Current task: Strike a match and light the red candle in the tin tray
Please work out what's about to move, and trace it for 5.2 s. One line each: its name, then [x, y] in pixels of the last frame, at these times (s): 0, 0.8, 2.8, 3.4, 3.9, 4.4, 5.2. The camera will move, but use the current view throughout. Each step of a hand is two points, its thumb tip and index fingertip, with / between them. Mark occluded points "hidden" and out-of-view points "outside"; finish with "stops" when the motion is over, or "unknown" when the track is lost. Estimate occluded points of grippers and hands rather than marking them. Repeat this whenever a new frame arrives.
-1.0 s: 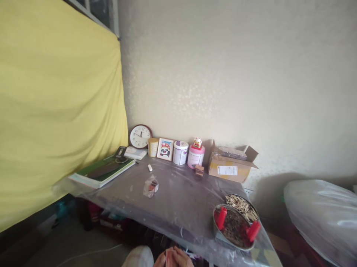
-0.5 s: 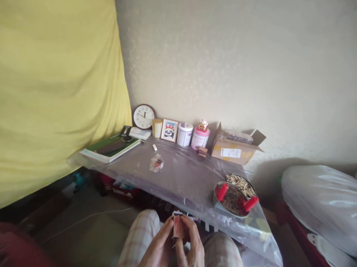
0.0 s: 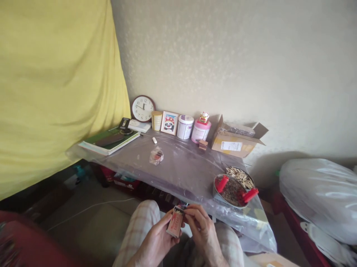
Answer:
small matchbox: [176, 222] [177, 237] [183, 220] [190, 219] [201, 211] [203, 206] [197, 204]
wooden matchstick: hidden hidden hidden [210, 214] [209, 209] [210, 206] [225, 197]
left hand: [172, 213]/[179, 212] [178, 222]/[182, 223] [179, 222]/[182, 210] [185, 219]/[187, 211] [197, 211]/[198, 208] [199, 207]/[200, 203] [196, 203]/[198, 202]
right hand: [188, 215]/[184, 216] [187, 223]/[183, 230] unknown

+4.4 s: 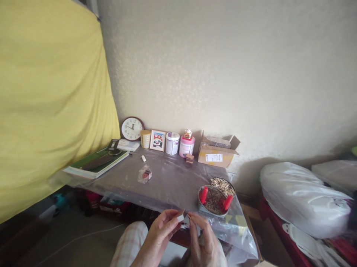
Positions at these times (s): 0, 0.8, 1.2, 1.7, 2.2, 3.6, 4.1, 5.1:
small matchbox: [181, 216] [176, 214] [180, 215] [175, 214] [178, 214] [169, 215] stops
wooden matchstick: [188, 215] [203, 205] [187, 214] [198, 204] [184, 213] [211, 194] [212, 190] [211, 189]
left hand: [178, 216]/[179, 213] [175, 213]/[177, 213] [176, 214]/[178, 214] [175, 214]/[176, 213] [174, 214]/[177, 214] [166, 214]/[168, 213] stops
right hand: [193, 226]/[188, 220] [205, 212]/[205, 210] [192, 221]/[189, 220] [200, 209]/[199, 208] [191, 219]/[188, 222] [216, 197]/[213, 198] [217, 193]/[215, 194] [214, 190]/[213, 193]

